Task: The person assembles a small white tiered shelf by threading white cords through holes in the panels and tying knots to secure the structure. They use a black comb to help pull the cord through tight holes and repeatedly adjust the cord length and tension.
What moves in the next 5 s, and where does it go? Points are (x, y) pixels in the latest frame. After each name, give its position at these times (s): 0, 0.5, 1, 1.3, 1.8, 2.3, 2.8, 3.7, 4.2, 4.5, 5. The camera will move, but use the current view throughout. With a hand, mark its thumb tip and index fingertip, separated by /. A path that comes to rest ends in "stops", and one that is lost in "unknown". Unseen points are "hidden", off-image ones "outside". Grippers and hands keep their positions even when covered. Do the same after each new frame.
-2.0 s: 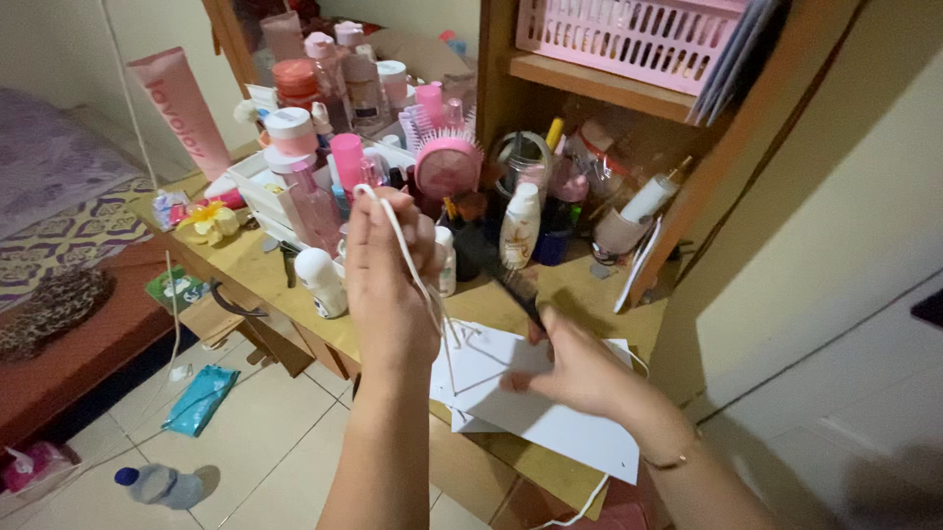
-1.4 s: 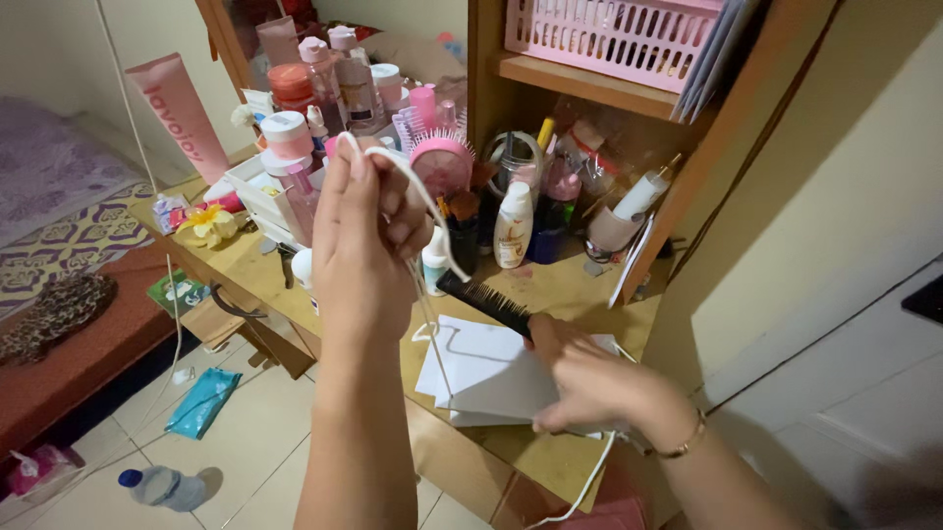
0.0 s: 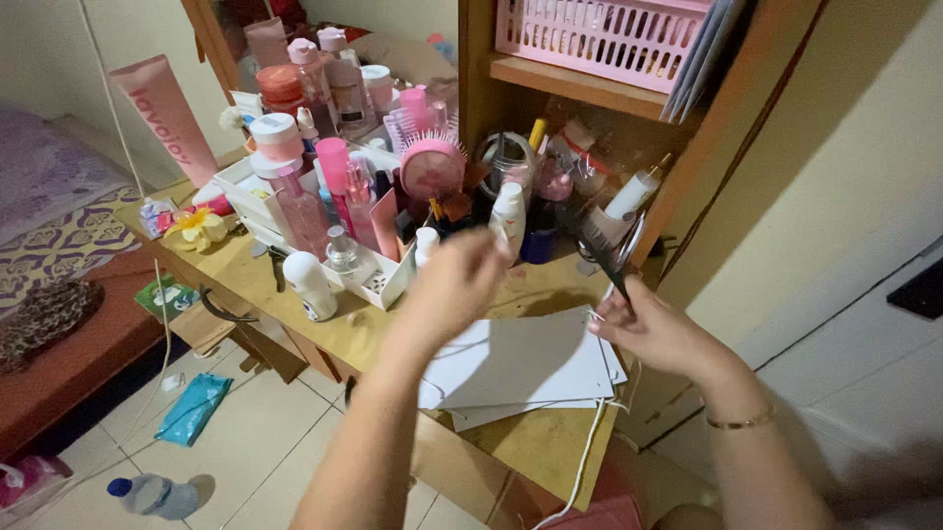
black tail comb: (609, 266) (602, 261) (662, 226) (659, 205) (622, 225) (606, 209) (632, 217) (602, 222) (660, 272) (671, 232) (681, 229)
white shelf panel: (513, 361) (513, 361) (504, 359) (481, 354) stops
white cord: (442, 353) (400, 353) stops
white cord: (601, 346) (613, 313) (640, 340) (643, 305) (598, 255) (619, 248) (593, 237) (597, 261) (618, 239) (616, 246) (619, 283)
left hand: (500, 255)/(495, 260) (568, 374)/(507, 265) (573, 415)/(551, 311) (552, 410)/(534, 300) (524, 262)/(533, 257) (531, 303)/(533, 251) (503, 252)/(515, 247) (566, 303)/(562, 261) (551, 285)/(559, 280) (561, 290)/(566, 290) (543, 415)/(541, 306)
right hand: (591, 323)/(607, 310) (606, 325)/(615, 304) (611, 285)/(644, 277) (602, 277)/(637, 267) (603, 294)/(627, 290) (574, 281)/(602, 278) (599, 287)/(626, 288) (581, 289)/(604, 289) (605, 278)/(600, 291) (590, 284)/(581, 271) (612, 282)/(597, 267)

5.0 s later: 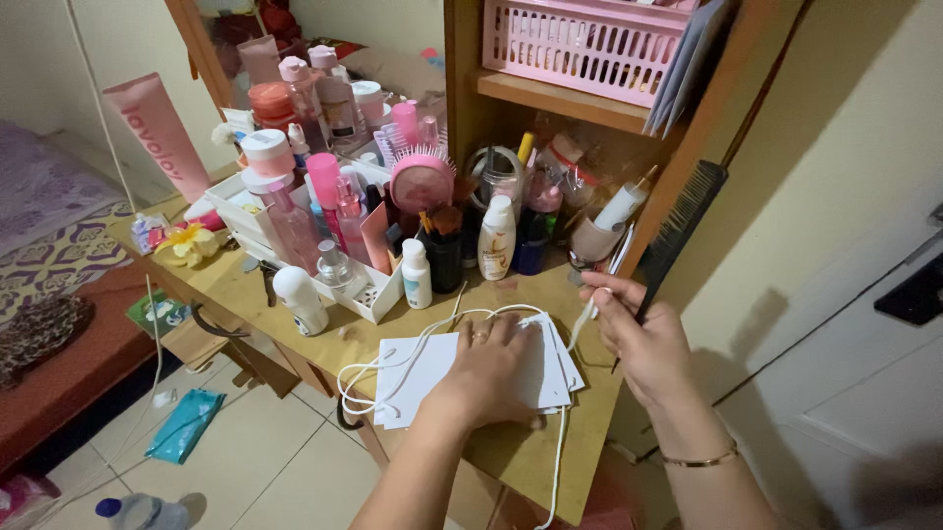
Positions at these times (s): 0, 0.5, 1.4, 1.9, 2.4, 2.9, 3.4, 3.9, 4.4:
black tail comb: (670, 243) (658, 249) (639, 245) (665, 217) (667, 213) (640, 206) (621, 184) (611, 184) (601, 190)
white shelf panel: (471, 374) (475, 374) (528, 314) (490, 308) (473, 280) (482, 338) (488, 336) (498, 320) (497, 321)
white cord: (581, 324) (575, 335) (566, 403) (572, 382) (572, 382) (561, 309) (561, 315) (562, 308) (556, 313)
left hand: (536, 431)/(533, 320) (545, 422)/(542, 316) (555, 356)/(551, 239) (493, 350)/(533, 218) (487, 326)/(497, 185) (465, 310)/(513, 214) (480, 320)/(520, 242) (502, 268)/(491, 225) (528, 258)/(490, 237)
right hand: (603, 297)/(588, 281) (594, 304)/(590, 298) (588, 301)/(581, 296) (588, 277)/(583, 270) (589, 277)/(585, 271) (559, 268)/(559, 262) (544, 260)/(550, 252) (548, 256)/(556, 255) (541, 267)/(542, 265)

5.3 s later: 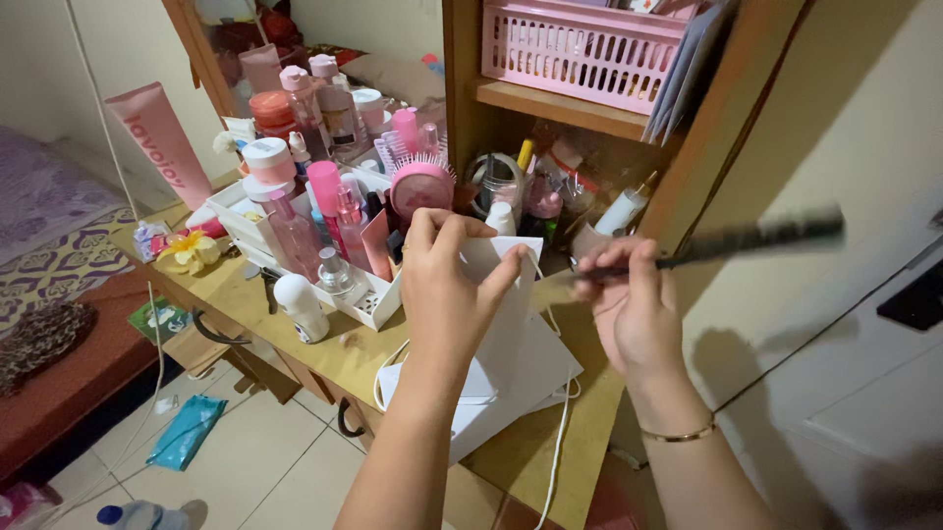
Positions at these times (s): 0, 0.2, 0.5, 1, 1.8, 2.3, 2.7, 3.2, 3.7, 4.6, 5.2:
black tail comb: (707, 247) (706, 281) (691, 274) (689, 276) (645, 368) (702, 321) (695, 316) (695, 313) (645, 376) (629, 379) (585, 175)
white cord: (545, 294) (547, 302) (548, 306) (547, 310) (566, 398) (568, 386) (568, 386) (568, 387) (566, 391) (564, 397) (566, 384)
right hand: (654, 243)/(611, 259) (591, 266)/(599, 258) (575, 263)/(581, 254) (573, 264)/(578, 257) (542, 273)/(536, 258) (570, 269)/(569, 259) (562, 269)/(564, 256) (563, 269)/(564, 255) (534, 278)/(533, 266) (537, 278)/(538, 265) (541, 265)/(538, 240)

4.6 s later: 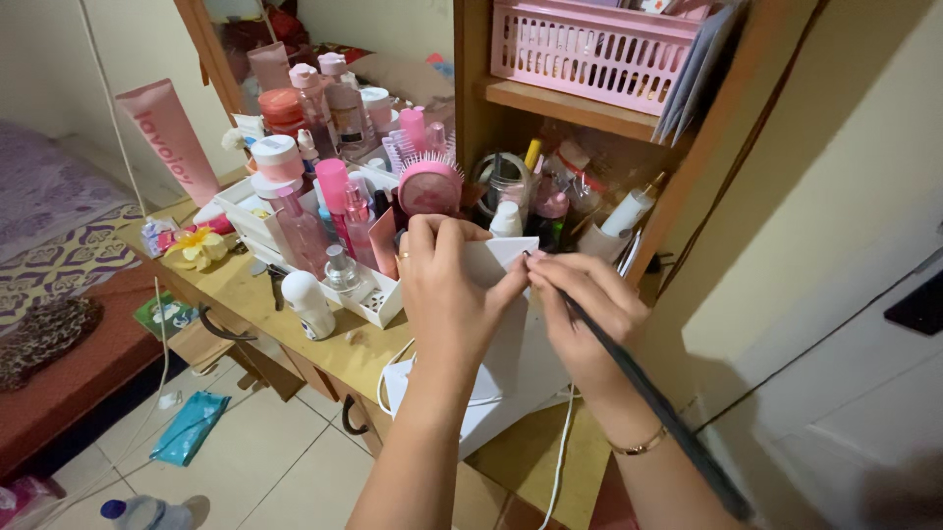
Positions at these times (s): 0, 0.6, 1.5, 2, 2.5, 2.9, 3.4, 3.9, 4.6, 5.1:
black tail comb: (637, 380) (592, 175) (651, 244) (682, 233) (557, 321) (517, 369) (578, 293) (583, 158) (622, 164) (565, 203)
white shelf panel: (498, 319) (503, 320) (496, 340) (501, 332) (483, 297) (488, 296) (482, 296) (495, 297) (485, 291) (503, 293)
white cord: (570, 397) (572, 384) (569, 384) (553, 317) (535, 260) (537, 258) (567, 372) (544, 266) (541, 244) (546, 286)
left hand: (523, 260)/(477, 237) (525, 263)/(485, 237) (534, 279)/(540, 266) (436, 231)/(432, 217) (466, 260)/(465, 237) (463, 262)/(435, 223) (452, 272)/(474, 254) (524, 286)/(506, 265) (479, 262)/(476, 275) (510, 270)/(504, 276)
right hand: (544, 278)/(545, 265) (547, 264)/(544, 240) (555, 262)/(552, 252) (563, 256)/(562, 246) (552, 368)/(566, 373) (556, 398)/(564, 387) (590, 372)/(573, 373) (590, 259)/(550, 232) (613, 240)/(585, 216) (558, 275)/(553, 248)

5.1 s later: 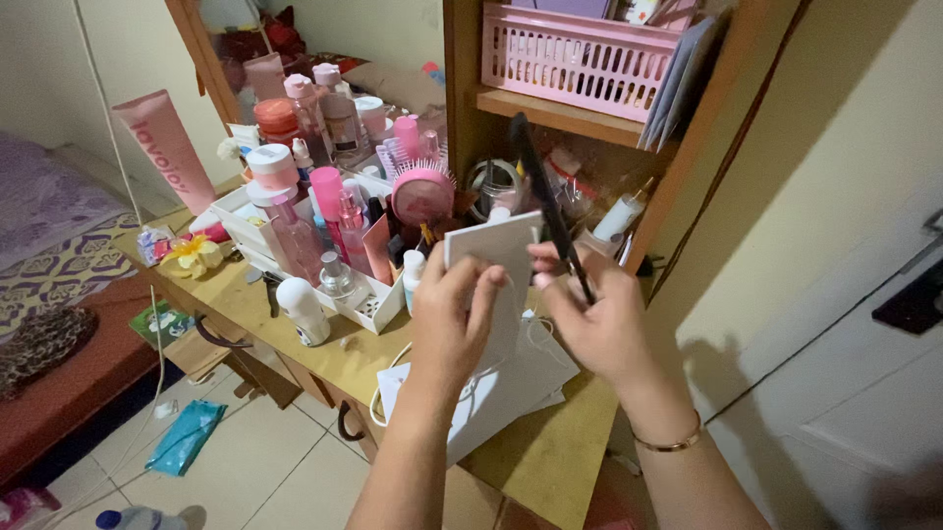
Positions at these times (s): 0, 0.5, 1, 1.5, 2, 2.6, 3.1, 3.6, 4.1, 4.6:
black tail comb: (548, 206) (554, 204) (524, 232) (553, 236) (586, 171) (599, 173) (514, 203) (503, 203) (687, 231) (682, 237)
white shelf panel: (489, 294) (495, 295) (503, 295) (506, 294) (511, 307) (508, 308) (522, 319) stops
white cord: (530, 287) (531, 267) (533, 310) (527, 302) (537, 261) (539, 259) (525, 326) (524, 333) (508, 333) (510, 340)
left hand: (495, 272)/(489, 278) (510, 274)/(495, 276) (515, 277)/(502, 278) (506, 282)/(496, 266) (475, 268)/(447, 232) (474, 268)/(453, 235) (496, 273)/(494, 254) (490, 263)/(489, 267) stops
right hand: (542, 276)/(538, 251) (559, 266)/(553, 251) (530, 284)/(531, 273) (534, 283)/(529, 272) (539, 269)/(539, 262) (543, 264)/(543, 258) (516, 270)/(521, 262) (510, 271)/(518, 261) (579, 241)/(554, 252) (533, 262)/(539, 254)

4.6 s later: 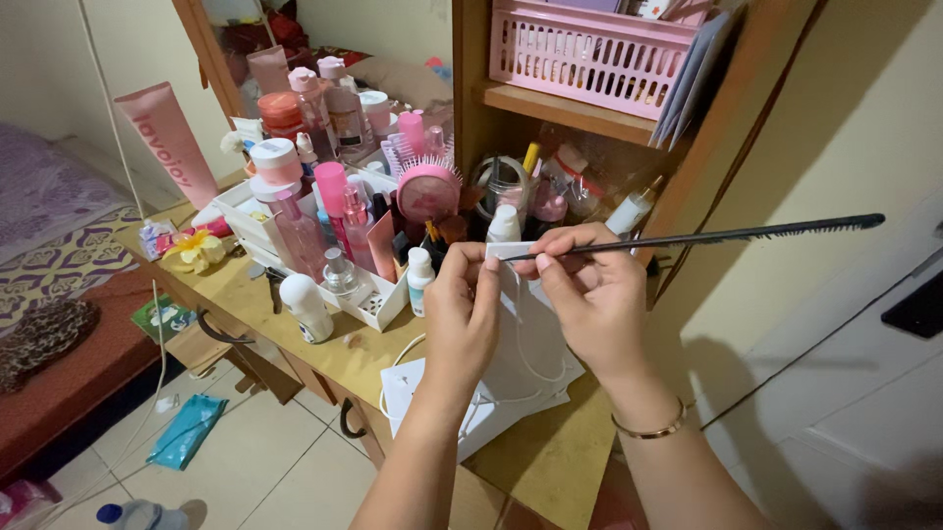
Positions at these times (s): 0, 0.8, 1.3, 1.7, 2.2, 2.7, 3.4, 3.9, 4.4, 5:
black tail comb: (700, 237) (699, 234) (699, 235) (700, 236) (704, 265) (622, 401) (691, 340) (690, 302) (691, 297) (681, 340)
right hand: (545, 260)/(552, 252) (542, 259)/(550, 251) (542, 258)/(548, 250) (543, 257)/(548, 249) (539, 260)/(543, 251) (518, 288)/(510, 279) (539, 277)/(538, 267) (541, 273)/(537, 262) (543, 275)/(540, 262) (531, 276)/(530, 264)

